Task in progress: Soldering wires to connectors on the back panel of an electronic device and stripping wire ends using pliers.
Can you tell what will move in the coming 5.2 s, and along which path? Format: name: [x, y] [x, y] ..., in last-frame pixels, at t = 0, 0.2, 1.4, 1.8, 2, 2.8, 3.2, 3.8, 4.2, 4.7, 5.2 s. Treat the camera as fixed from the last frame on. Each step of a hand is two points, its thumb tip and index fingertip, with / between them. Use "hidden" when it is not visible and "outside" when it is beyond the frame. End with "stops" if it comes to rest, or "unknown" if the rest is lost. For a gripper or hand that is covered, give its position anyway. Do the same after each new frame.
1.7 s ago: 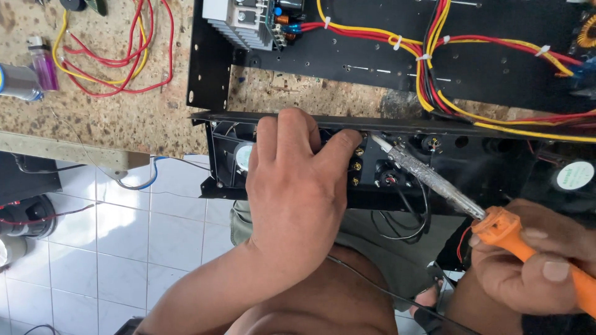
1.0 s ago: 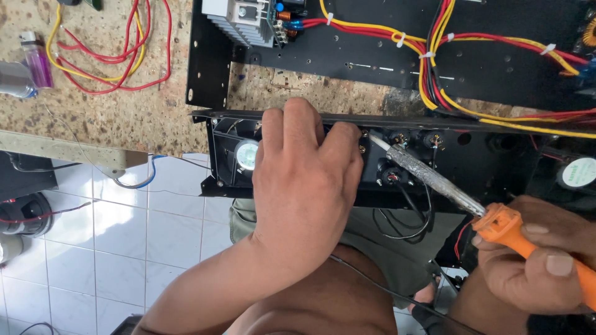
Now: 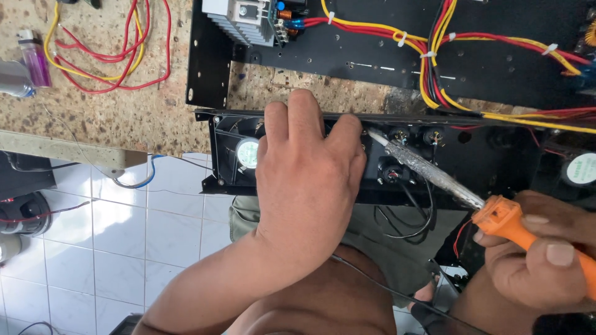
orange-handled soldering iron: [492, 212] [492, 212] [589, 238] outside outside outside outside outside outside outside outside
black back panel with fans and connectors: [421, 163] [421, 163] [429, 161] [426, 163] [425, 164] [424, 166] [423, 169] [425, 177] [416, 177] [409, 173] [403, 177]
short black wire: hidden hidden hidden hidden hidden hidden hidden [331, 148] [323, 145] [317, 167] [328, 181]
left hand: [352, 149]/[339, 138] [351, 150]/[338, 137] [351, 155]/[340, 142] [358, 157]/[344, 142] [359, 157]/[345, 140] [356, 158]/[345, 139] [346, 151]/[340, 147] [324, 162]/[323, 139] [314, 147]/[309, 138] [318, 173]/[314, 170] [324, 201]/[312, 191]
right hand: [557, 244]/[524, 223] [552, 245]/[528, 217] [585, 241]/[575, 270] [595, 285]/outside [579, 281]/outside [588, 275]/outside [594, 271]/outside [595, 259]/outside [589, 261]/outside [566, 259]/outside [567, 251]/outside

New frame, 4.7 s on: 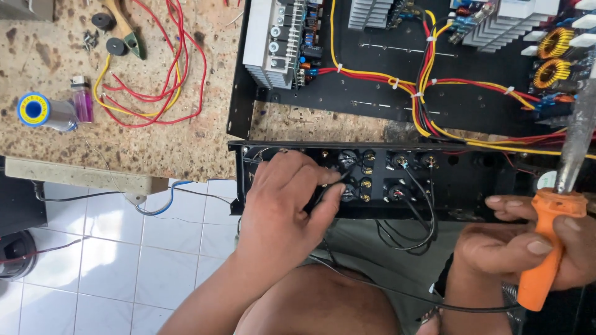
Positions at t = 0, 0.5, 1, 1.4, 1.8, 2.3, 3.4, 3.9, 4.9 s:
orange-handled soldering iron: [562, 195] [560, 194] [555, 191] [543, 210] [461, 143] [428, 136] [405, 84] [400, 84] [404, 80]
black back panel with fans and connectors: [412, 181] [408, 184] [402, 179] [401, 183] [396, 187] [400, 184] [398, 184] [400, 185] [404, 185]
short black wire: [333, 182] [345, 193] [316, 214] [316, 214] [341, 187] [347, 189] [347, 191] [352, 189] [342, 198]
left hand: [338, 185]/[334, 183] [345, 206]/[334, 199] [291, 215]/[302, 207] [291, 212]/[303, 211] [334, 199]/[335, 177] [335, 196]/[342, 187] [334, 199]/[342, 186] [340, 203]/[350, 192] [332, 207]/[340, 205]
right hand: [542, 248]/[567, 222] [541, 242]/[561, 219] [540, 227]/[565, 206] [508, 231]/[537, 220] [420, 195]/[435, 185] [399, 194]/[412, 181] [376, 162]/[385, 131] [373, 162]/[385, 134] [372, 166]/[386, 128]

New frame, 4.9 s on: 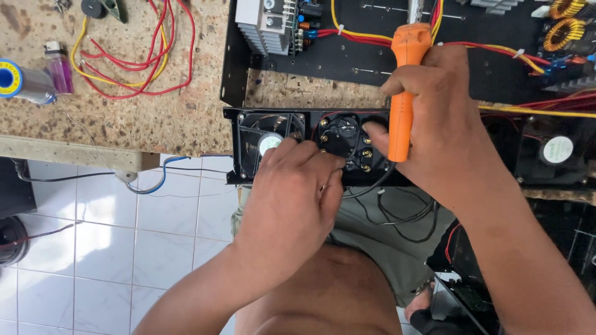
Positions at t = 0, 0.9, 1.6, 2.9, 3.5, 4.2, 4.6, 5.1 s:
orange-handled soldering iron: [413, 33] [399, 32] [397, 31] [395, 30] [404, 25] [403, 24] [394, 26] [393, 23]
short black wire: [344, 166] [338, 166] [339, 165] [346, 164] [354, 161] [344, 164] [348, 158] [354, 153]
left hand: [334, 174]/[341, 172] [327, 173]/[336, 164] [329, 172]/[336, 164] [335, 175]/[342, 164] [353, 191]/[351, 165] [323, 171]/[339, 165] [326, 162]/[330, 168] [315, 162]/[327, 162]
right hand: [375, 132]/[392, 87] [374, 132]/[388, 87] [374, 133]/[390, 87] [369, 132]/[384, 85] [369, 126]/[388, 76] [368, 128]/[388, 77] [369, 127]/[383, 78] [377, 127]/[380, 74]

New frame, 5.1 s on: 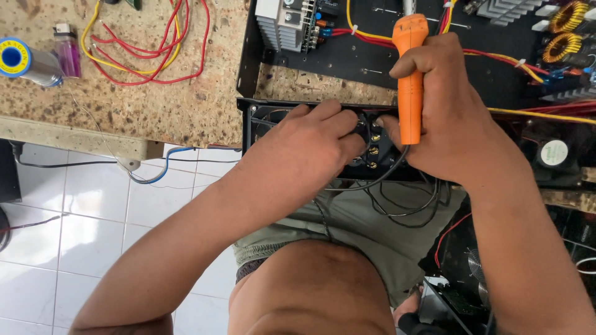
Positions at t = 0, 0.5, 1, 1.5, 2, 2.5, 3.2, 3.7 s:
orange-handled soldering iron: [410, 23] [406, 24] [420, 19] [447, 97] [396, 103] [388, 98] outside outside
black back panel with fans and connectors: [414, 143] [416, 144] [415, 144] [418, 145] [416, 148] [415, 146] [406, 158] [411, 148]
left hand: [326, 155]/[338, 156] [343, 149]/[341, 154] [348, 149]/[336, 155] [349, 150]/[338, 156] [348, 149]/[335, 157] [385, 183]/[375, 170] outside outside
right hand: [387, 125]/[395, 72] [376, 131]/[395, 73] [385, 123]/[407, 71] [397, 161]/[424, 154] [378, 170]/[385, 150] [388, 172]/[387, 125] [382, 167]/[382, 126] [384, 166]/[384, 114]

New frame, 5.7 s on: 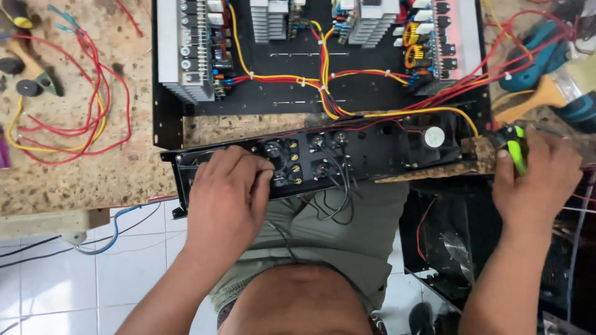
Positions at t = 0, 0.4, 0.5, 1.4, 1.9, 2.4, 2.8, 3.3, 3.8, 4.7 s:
black back panel with fans and connectors: [321, 160] [328, 157] [328, 157] [330, 159] [327, 159] [329, 158] [329, 159] [333, 154] stops
green-handled cutting pliers: [514, 147] [519, 164] [494, 197] [313, 174] [300, 168] [297, 170] [298, 168] [307, 165] [366, 179] [319, 145]
short black wire: [266, 169] [265, 165] [268, 166] [255, 166] [250, 166] [250, 167] [250, 168] [223, 189] outside [63, 120]
left hand: [266, 172]/[267, 173] [256, 169]/[261, 172] [260, 169]/[264, 172] [256, 158]/[262, 159] [252, 155]/[255, 153] [255, 159]/[255, 150] [257, 158]/[256, 152] [227, 176]/[237, 168] outside [274, 172]/[282, 143]
right hand: [505, 155]/[529, 129] [513, 202]/[503, 209] [485, 199]/[460, 197] [314, 191]/[315, 166] [310, 187]/[320, 184] [302, 187]/[314, 188] [301, 184]/[310, 186] [295, 180]/[326, 187] [344, 192]/[337, 183] [299, 149]/[314, 138]

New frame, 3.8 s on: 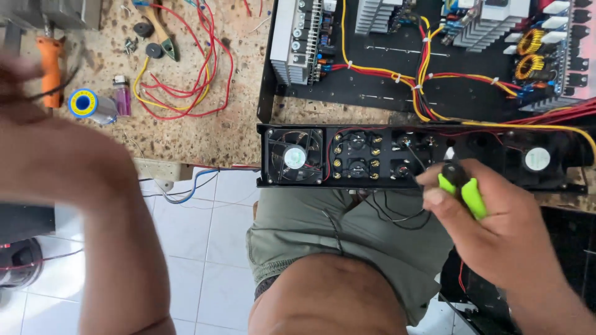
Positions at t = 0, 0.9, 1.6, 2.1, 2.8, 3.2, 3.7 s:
green-handled cutting pliers: [460, 186] [410, 144] [487, 135] [456, 157] [431, 147] [431, 151] [423, 145]
short black wire: [47, 92] [188, 80] stops
left hand: [3, 91]/[25, 71] [365, 161]/[383, 133] [381, 143]/[386, 136] [380, 142]/[385, 140] [385, 141]/[389, 135] [385, 146]/[383, 138] [379, 143]/[380, 140]
right hand: [432, 195]/[424, 185] [388, 143]/[406, 136] [461, 125]/[461, 114] [463, 156]/[444, 120] [460, 158]/[416, 105] [453, 162]/[414, 113] [444, 136]/[403, 108]

